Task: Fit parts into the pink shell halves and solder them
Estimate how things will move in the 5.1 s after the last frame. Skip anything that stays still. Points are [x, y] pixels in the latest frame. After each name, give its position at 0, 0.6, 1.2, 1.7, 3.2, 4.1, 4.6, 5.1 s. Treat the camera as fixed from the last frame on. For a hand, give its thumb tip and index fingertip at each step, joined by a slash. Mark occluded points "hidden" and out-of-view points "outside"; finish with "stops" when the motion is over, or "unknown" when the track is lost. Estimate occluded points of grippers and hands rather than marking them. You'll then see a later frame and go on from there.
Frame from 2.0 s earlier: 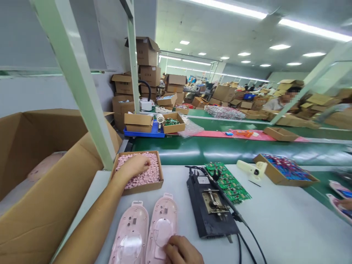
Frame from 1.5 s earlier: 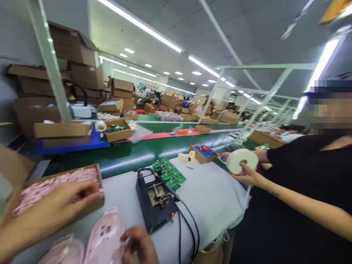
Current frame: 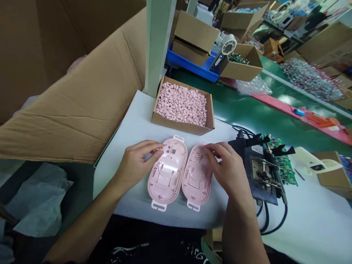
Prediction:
small pink plastic part: [164, 147] [163, 148] [168, 151] [173, 151] [173, 148] [171, 147] hidden hidden
left hand: [162, 150]/[165, 147] [161, 151]/[166, 146] [168, 154]/[170, 150] [174, 153]/[175, 150] [172, 150]/[174, 145] [170, 148]/[173, 139] [170, 148]/[169, 131] [170, 152]/[167, 138]

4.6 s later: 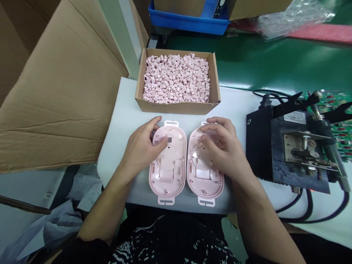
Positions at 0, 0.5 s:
left hand: [164, 137]/[161, 118] [163, 142]/[158, 127]

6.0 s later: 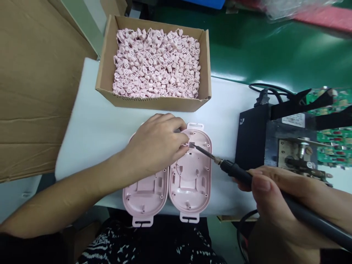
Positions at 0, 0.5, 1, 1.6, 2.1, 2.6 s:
black soldering iron: [269, 192] [265, 190] [264, 190] [264, 186] [263, 184] [271, 188]
right hand: [256, 167]/[254, 182] [249, 165]/[254, 184] [245, 163]/[248, 183] [242, 162]/[249, 175] [244, 163]/[248, 174] [238, 163]/[245, 169]

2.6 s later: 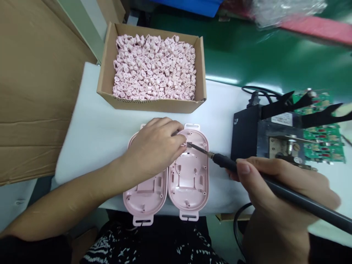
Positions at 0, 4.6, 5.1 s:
black soldering iron: [263, 182] [297, 138] [297, 138]

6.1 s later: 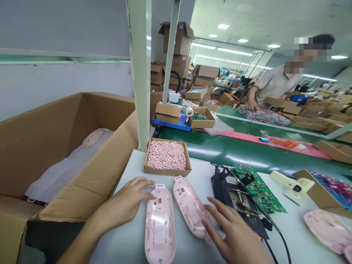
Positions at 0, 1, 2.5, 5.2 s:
pink shell half: [160, 226] [160, 228] [166, 221] hidden
left hand: [139, 194]/[157, 196] [154, 184]/[159, 187] [163, 201]/[164, 196] unknown
right hand: [206, 218]/[202, 204] [187, 193]/[182, 193] [186, 196]/[183, 190] [222, 185]/[221, 178]

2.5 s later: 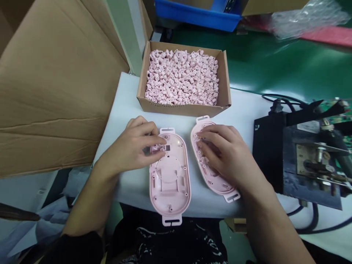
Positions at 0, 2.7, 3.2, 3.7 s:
pink shell half: [169, 176] hidden hidden [161, 159]
pink shell half: [213, 158] [203, 158] stops
black soldering iron: [338, 147] hidden outside [259, 177]
right hand: [201, 144]/[198, 137] [312, 137]/[307, 121] outside unknown

